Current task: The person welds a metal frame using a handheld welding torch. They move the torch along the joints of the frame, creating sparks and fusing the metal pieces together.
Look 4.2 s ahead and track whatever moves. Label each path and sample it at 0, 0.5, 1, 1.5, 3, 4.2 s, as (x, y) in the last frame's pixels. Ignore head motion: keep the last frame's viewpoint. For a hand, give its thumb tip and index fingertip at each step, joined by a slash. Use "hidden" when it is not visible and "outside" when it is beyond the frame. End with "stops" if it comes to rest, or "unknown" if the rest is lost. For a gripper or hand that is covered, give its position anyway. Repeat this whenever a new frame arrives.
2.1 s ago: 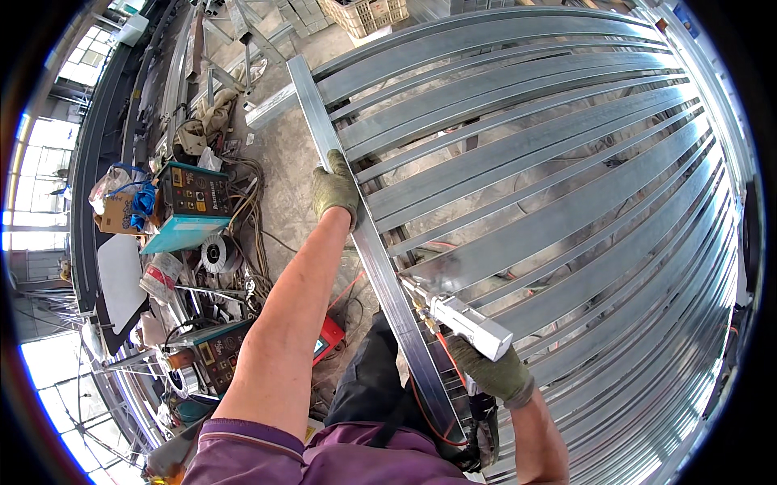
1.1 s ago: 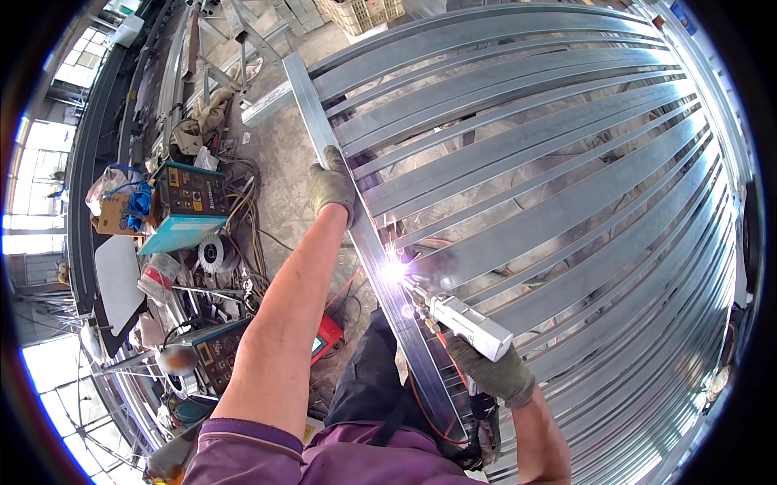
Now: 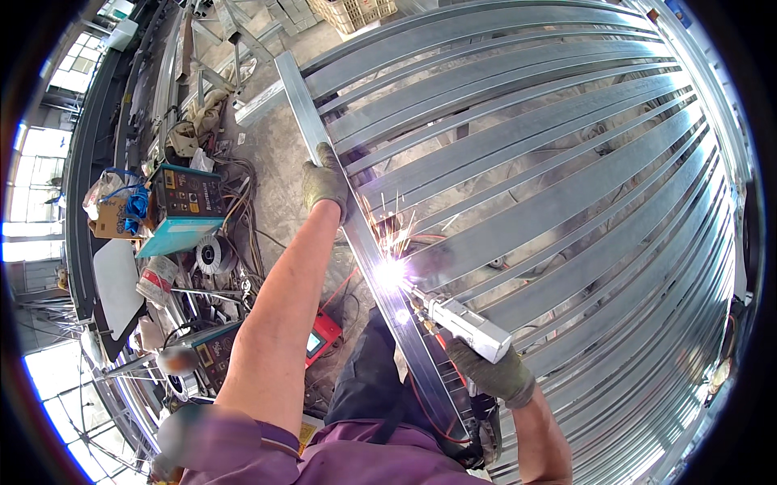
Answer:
silver handheld welding torch: (467, 326) (469, 330) (469, 333) (469, 336) (471, 345) (473, 354)
right hand: (449, 352)/(447, 328) (448, 355)/(447, 330) (450, 360)/(450, 334) (450, 361)/(450, 335) (453, 370)/(453, 345) (454, 379)/(455, 356)

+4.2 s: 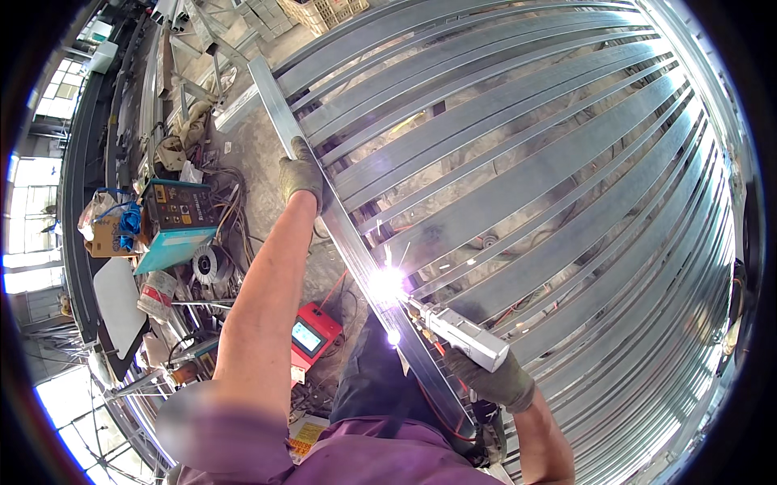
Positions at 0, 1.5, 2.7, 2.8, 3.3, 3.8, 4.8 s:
silver handheld welding torch: (465, 336) (484, 344) (477, 340) (477, 339) (477, 341) (480, 344) (492, 358)
left hand: (296, 140)/(298, 159) (331, 203)/(330, 214) (332, 201)/(333, 218) stops
right hand: (447, 363)/(447, 339) (466, 370)/(465, 346) (460, 364)/(457, 339) (460, 365)/(458, 340) (461, 367)/(457, 342) (463, 369)/(459, 345) (479, 380)/(476, 363)

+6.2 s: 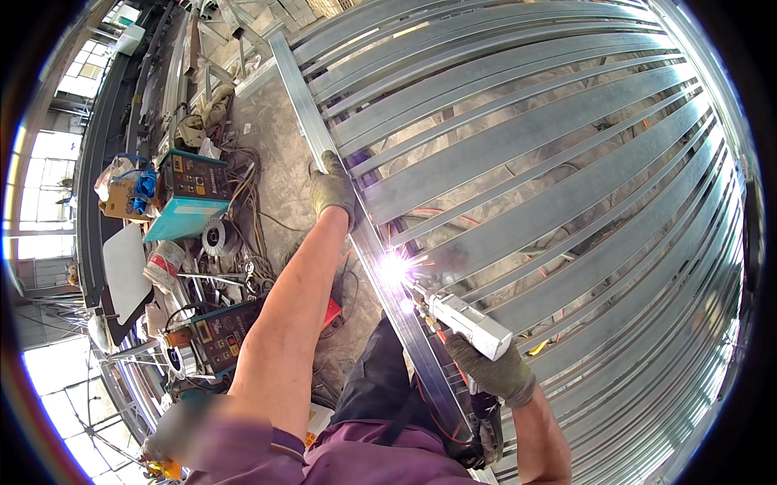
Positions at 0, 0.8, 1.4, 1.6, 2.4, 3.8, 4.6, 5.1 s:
silver handheld welding torch: (467, 324) (469, 328) (469, 332) (468, 332) (470, 336) (473, 343) (475, 347) (475, 349)
right hand: (448, 350)/(448, 323) (449, 349)/(449, 323) (447, 353)/(448, 326) (449, 355)/(450, 330) (451, 359)/(451, 334) (453, 366)/(454, 341) (455, 370)/(456, 348) (457, 370)/(456, 349)

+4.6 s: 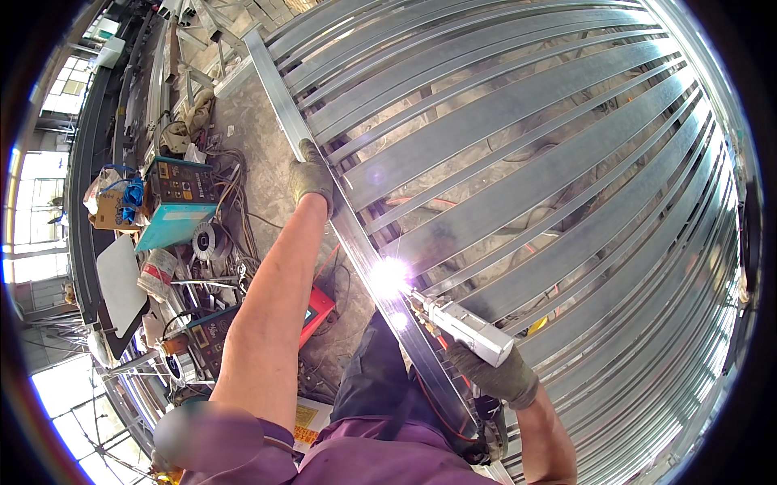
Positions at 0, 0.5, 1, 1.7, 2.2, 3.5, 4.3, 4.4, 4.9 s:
silver handheld welding torch: (469, 331) (469, 333) (469, 335) (472, 341) (475, 328) (459, 309) (460, 312) stops
right hand: (449, 356)/(449, 333) (451, 356)/(449, 334) (452, 358)/(451, 334) (454, 364)/(454, 342) (458, 354)/(457, 334) (441, 336)/(439, 312) stops

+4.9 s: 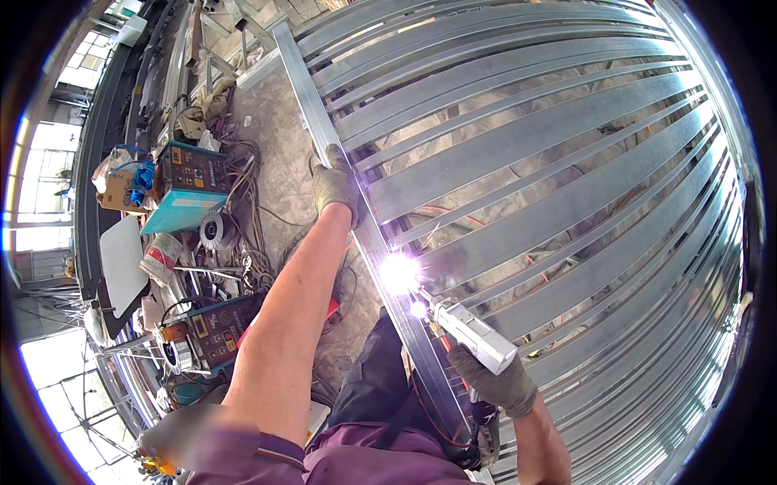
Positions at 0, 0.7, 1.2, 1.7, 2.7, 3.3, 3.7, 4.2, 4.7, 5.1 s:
silver handheld welding torch: (474, 336) (475, 339) (475, 342) (476, 345) (477, 350) (478, 354) (477, 356) (478, 359) stops
right hand: (453, 360)/(454, 334) (454, 363)/(455, 340) (454, 366)/(456, 341) (453, 369)/(457, 345) (455, 372)/(457, 350) (455, 376)/(457, 353) (456, 378)/(458, 358) (455, 381)/(458, 363) stops

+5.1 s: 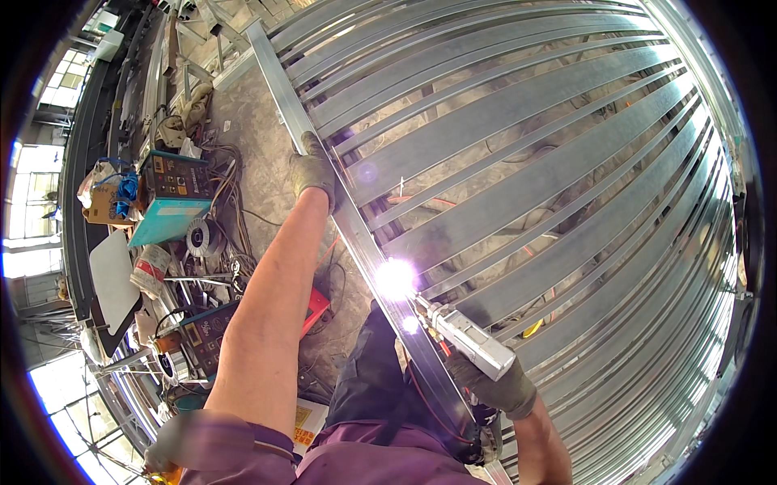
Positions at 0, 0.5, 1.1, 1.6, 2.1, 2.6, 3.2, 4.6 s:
silver handheld welding torch: (472, 342) (473, 345) (472, 347) (476, 354) (470, 352) (490, 366) (450, 388) (443, 393)
left hand: (306, 133)/(308, 153) (308, 134)/(306, 155) (309, 132)/(308, 156) (311, 134)/(307, 151) (313, 136)/(309, 154) (313, 135)/(316, 154) (338, 158)/(327, 177) (339, 156)/(327, 176)
right hand: (452, 366)/(453, 343) (451, 368)/(453, 347) (450, 371)/(453, 351) (453, 378)/(457, 359) (448, 378)/(453, 359) (462, 389)/(469, 371) (432, 410)/(442, 394) (426, 414)/(441, 404)

